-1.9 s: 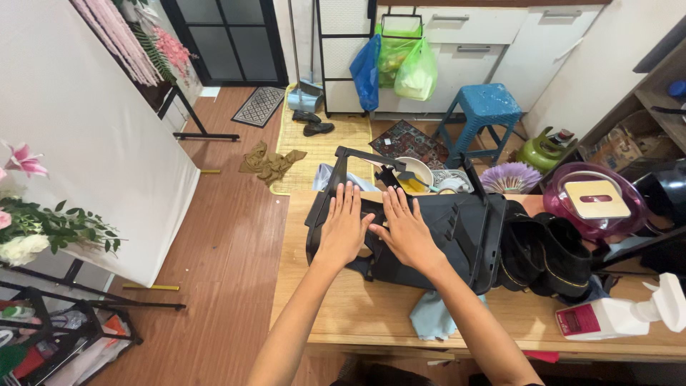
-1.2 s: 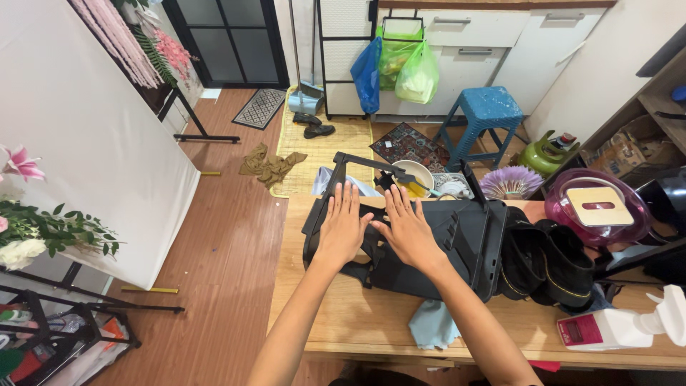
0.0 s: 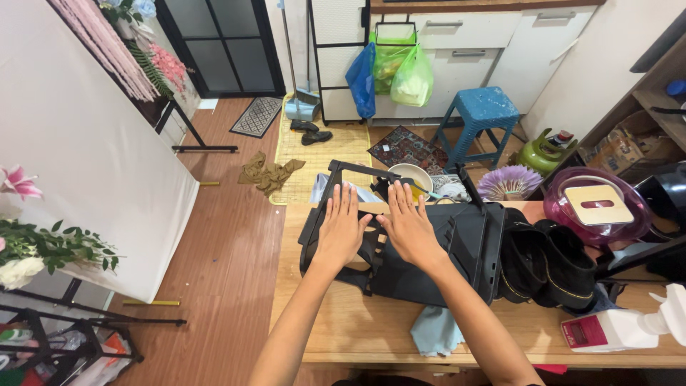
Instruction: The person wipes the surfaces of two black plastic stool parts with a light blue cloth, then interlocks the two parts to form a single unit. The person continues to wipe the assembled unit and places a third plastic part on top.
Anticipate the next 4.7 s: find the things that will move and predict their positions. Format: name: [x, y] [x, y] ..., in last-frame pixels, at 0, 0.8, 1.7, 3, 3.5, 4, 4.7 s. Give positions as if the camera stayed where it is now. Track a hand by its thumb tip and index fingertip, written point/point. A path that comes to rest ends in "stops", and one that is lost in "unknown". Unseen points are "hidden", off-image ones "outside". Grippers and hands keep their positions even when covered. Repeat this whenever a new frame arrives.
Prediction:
black plastic stool tier with four legs: [326, 234] [326, 234] [326, 234] [335, 230] [337, 228] [335, 227] [280, 246]
light blue cloth: [437, 331] [437, 331] [437, 331] [419, 332] [380, 325] [384, 326] [381, 297]
left hand: [370, 216]/[351, 188] [428, 219]/[414, 187] [432, 230]/[420, 205] [331, 225]/[320, 209] [331, 230]/[318, 212] [328, 246]/[309, 213] [245, 257]/[233, 242]

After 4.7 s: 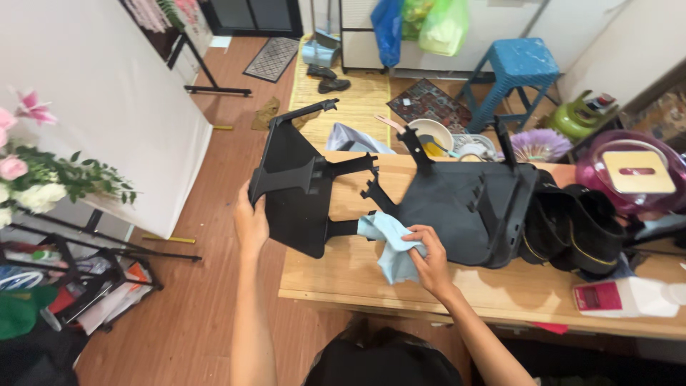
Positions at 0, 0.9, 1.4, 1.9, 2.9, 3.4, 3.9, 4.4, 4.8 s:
black plastic stool tier with four legs: [295, 191] [277, 208] [300, 213] [310, 224] [314, 229] stops
light blue cloth: [393, 246] [279, 227] [320, 223] [295, 227] [304, 208] [319, 242] [319, 244] [295, 242] [323, 195]
left hand: [261, 195]/[250, 179] [242, 239]/[226, 223] [258, 242]/[247, 229] [272, 252]/[260, 241] [278, 255]/[270, 256] [280, 261]/[273, 256] [282, 260]/[276, 256] [280, 259]/[275, 256] [277, 257]/[275, 256]
right hand: [408, 246]/[407, 238] [276, 235]/[262, 220] [325, 232]/[308, 214] [296, 234]/[277, 222] [301, 212]/[286, 197] [321, 249]/[304, 235] [316, 243]/[322, 226] [296, 255]/[273, 241] [319, 203]/[314, 183]

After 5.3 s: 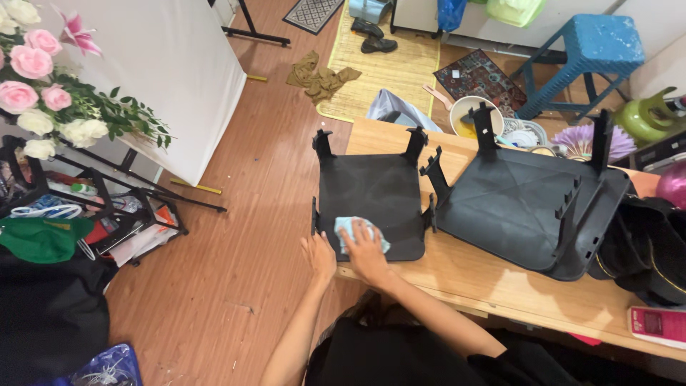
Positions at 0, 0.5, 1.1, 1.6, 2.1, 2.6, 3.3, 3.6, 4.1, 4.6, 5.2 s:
black plastic stool tier with four legs: [370, 206] [372, 208] [377, 209] [380, 207] [385, 207] [394, 195] [417, 188] [412, 189] [412, 215] stops
black plastic stool tier with four legs: [512, 206] [512, 206] [512, 206] [512, 206] [522, 207] [576, 176] [549, 153] [514, 138] [439, 152] [424, 158] [422, 158]
light blue cloth: [359, 234] [398, 236] [409, 261] [483, 276] stops
left hand: [324, 233]/[317, 227] [323, 234]/[319, 233] [324, 232]/[320, 233] [325, 230]/[321, 232] [328, 229]/[323, 230] [334, 207]/[327, 202] [357, 195]/[352, 188] [357, 199]/[354, 193] [346, 167]/[349, 152] [356, 171]/[360, 153] [357, 173]/[359, 155]
right hand: [348, 249]/[343, 228] [395, 248]/[385, 226] [409, 279]/[393, 259] [501, 264]/[516, 264] [573, 230]/[592, 220] [685, 215]/[680, 210] [660, 188]/[649, 181] [619, 166]/[608, 161] [532, 174]/[523, 171] [502, 178]/[497, 174] [500, 181]/[495, 176]

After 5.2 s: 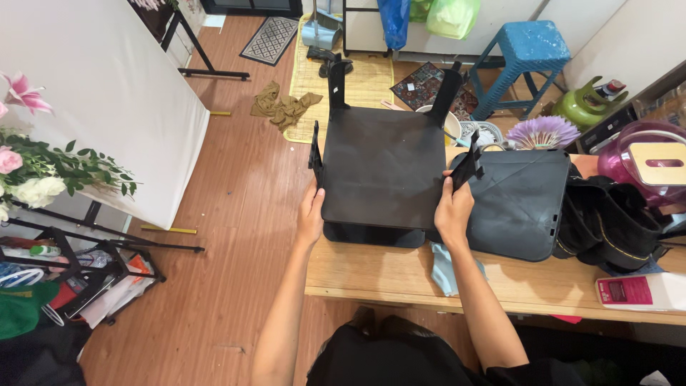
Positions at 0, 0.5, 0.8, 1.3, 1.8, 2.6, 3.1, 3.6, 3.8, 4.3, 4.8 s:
black plastic stool tier with four legs: [374, 220] [374, 220] [374, 220] [374, 220] [374, 220] [374, 220] [374, 220] [354, 230] [354, 234] [339, 225] [303, 192]
left hand: [321, 190]/[321, 172] [324, 195]/[321, 176] [325, 198]/[321, 178] [320, 202]/[320, 196] [322, 204]/[320, 198] [322, 203]/[322, 201] [322, 208]/[319, 202] [323, 218]/[316, 195] [321, 214]/[318, 192] [327, 212]/[325, 187] [335, 191]/[328, 165]
right hand: [451, 178]/[447, 175] [446, 183]/[444, 178] [436, 190]/[445, 180] [439, 209]/[440, 207] [438, 210]/[441, 210] [439, 208]/[444, 208] [441, 209]/[447, 210] [334, 245]/[335, 218] [329, 234]/[317, 212] [342, 229]/[326, 211] [365, 214]/[359, 195]

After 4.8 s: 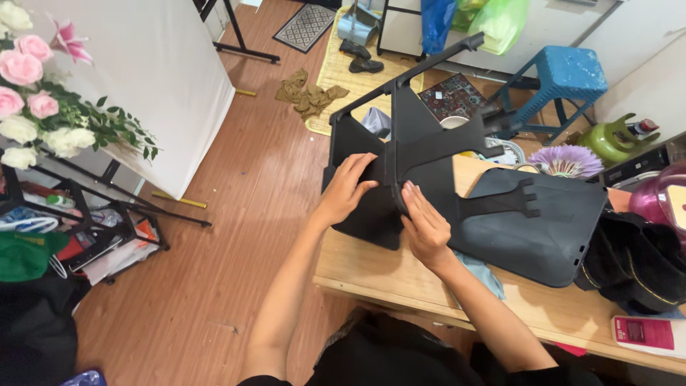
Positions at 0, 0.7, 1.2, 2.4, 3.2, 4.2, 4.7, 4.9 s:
black plastic stool tier with four legs: [359, 177] [372, 157] [370, 156] [372, 155] [369, 156] [360, 158] [366, 157] [366, 158]
black plastic stool tier with four legs: [424, 161] [440, 164] [446, 163] [449, 162] [430, 171] stops
left hand: [376, 182]/[374, 155] [412, 178]/[413, 151] [409, 180]/[410, 153] [412, 177]/[413, 151] [404, 185]/[410, 158] [354, 91]/[349, 85] [359, 91]/[361, 89] [361, 92]/[363, 91]
right hand: [405, 209]/[406, 189] [433, 205]/[442, 196] [447, 198]/[452, 195] [447, 199]/[452, 199] [419, 212]/[428, 207] [469, 104]/[473, 92] [469, 107]/[470, 98] [470, 108]/[470, 99]

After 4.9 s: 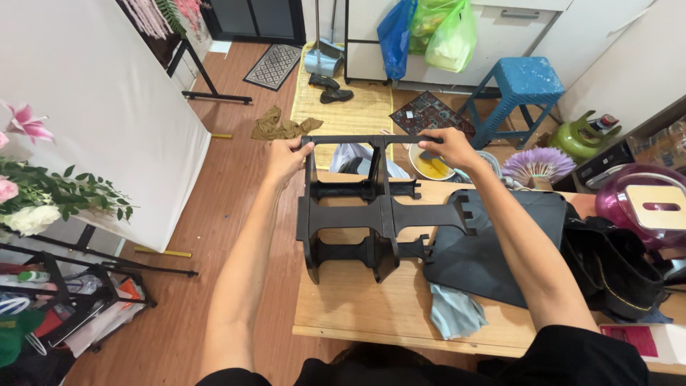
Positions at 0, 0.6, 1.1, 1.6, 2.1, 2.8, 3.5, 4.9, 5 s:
black plastic stool tier with four legs: [326, 208] [317, 216] [317, 216] [317, 216] [313, 217] [313, 213] [314, 210] [312, 215] [310, 217]
light blue cloth: [457, 312] [457, 312] [450, 312] [444, 299] [399, 208] [438, 203] [430, 206] [366, 163] [364, 176]
left hand: [312, 144]/[314, 143] [314, 170]/[299, 152] [377, 232]/[360, 199] [380, 250]/[364, 212] [383, 245]/[369, 197] [396, 241]/[391, 187] [397, 233]/[370, 187] [391, 236]/[357, 207] [390, 237]/[356, 207]
right hand: [419, 147]/[420, 138] [475, 247]/[479, 245] [444, 320]/[449, 304] [463, 316]/[457, 292] [373, 231]/[378, 209] [414, 226]/[419, 199] [417, 238]/[408, 205] [387, 175]/[374, 163] [387, 191]/[370, 178]

